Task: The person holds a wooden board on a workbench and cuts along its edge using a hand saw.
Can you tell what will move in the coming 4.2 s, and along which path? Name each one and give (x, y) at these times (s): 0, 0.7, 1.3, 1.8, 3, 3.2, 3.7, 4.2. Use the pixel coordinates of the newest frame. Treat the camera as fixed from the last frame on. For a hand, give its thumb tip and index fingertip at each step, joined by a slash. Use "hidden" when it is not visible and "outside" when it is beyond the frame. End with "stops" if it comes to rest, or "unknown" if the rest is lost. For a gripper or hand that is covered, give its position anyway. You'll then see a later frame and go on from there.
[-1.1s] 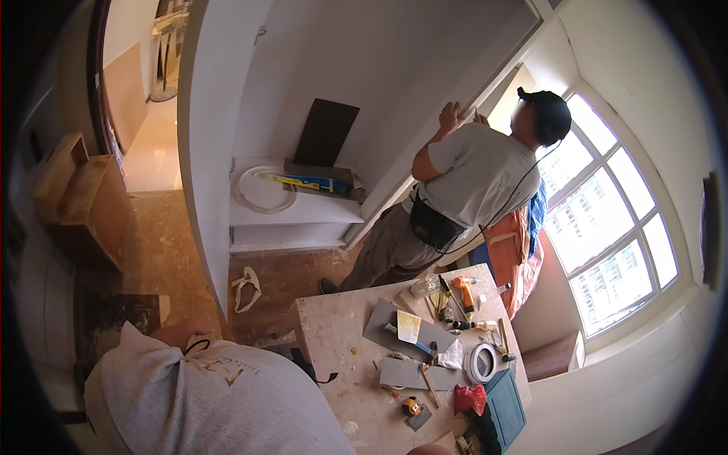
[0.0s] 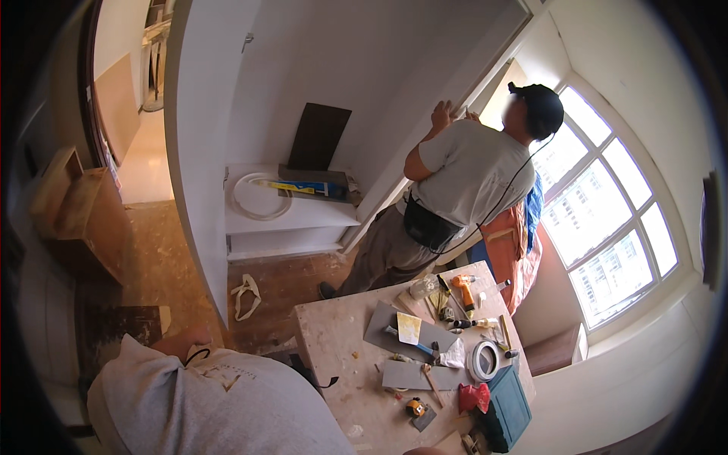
small thin white stick (cigarette): hidden hidden hidden hidden (410, 383) (415, 380) (415, 380) (414, 405)
left hand: (209, 337)/(204, 338) (206, 339)/(201, 340) (211, 341)/(205, 341) (205, 350)/(206, 349) (187, 351)/(184, 352) (178, 347)/(176, 349) (156, 351)/(153, 353) (180, 356)/(177, 358)
right hand: outside outside/(467, 444) (455, 438)/(445, 403) (445, 407)/(430, 380) (428, 383)/(408, 365) (430, 386)/(410, 367) (430, 389)/(411, 372) (413, 404)/(402, 396)

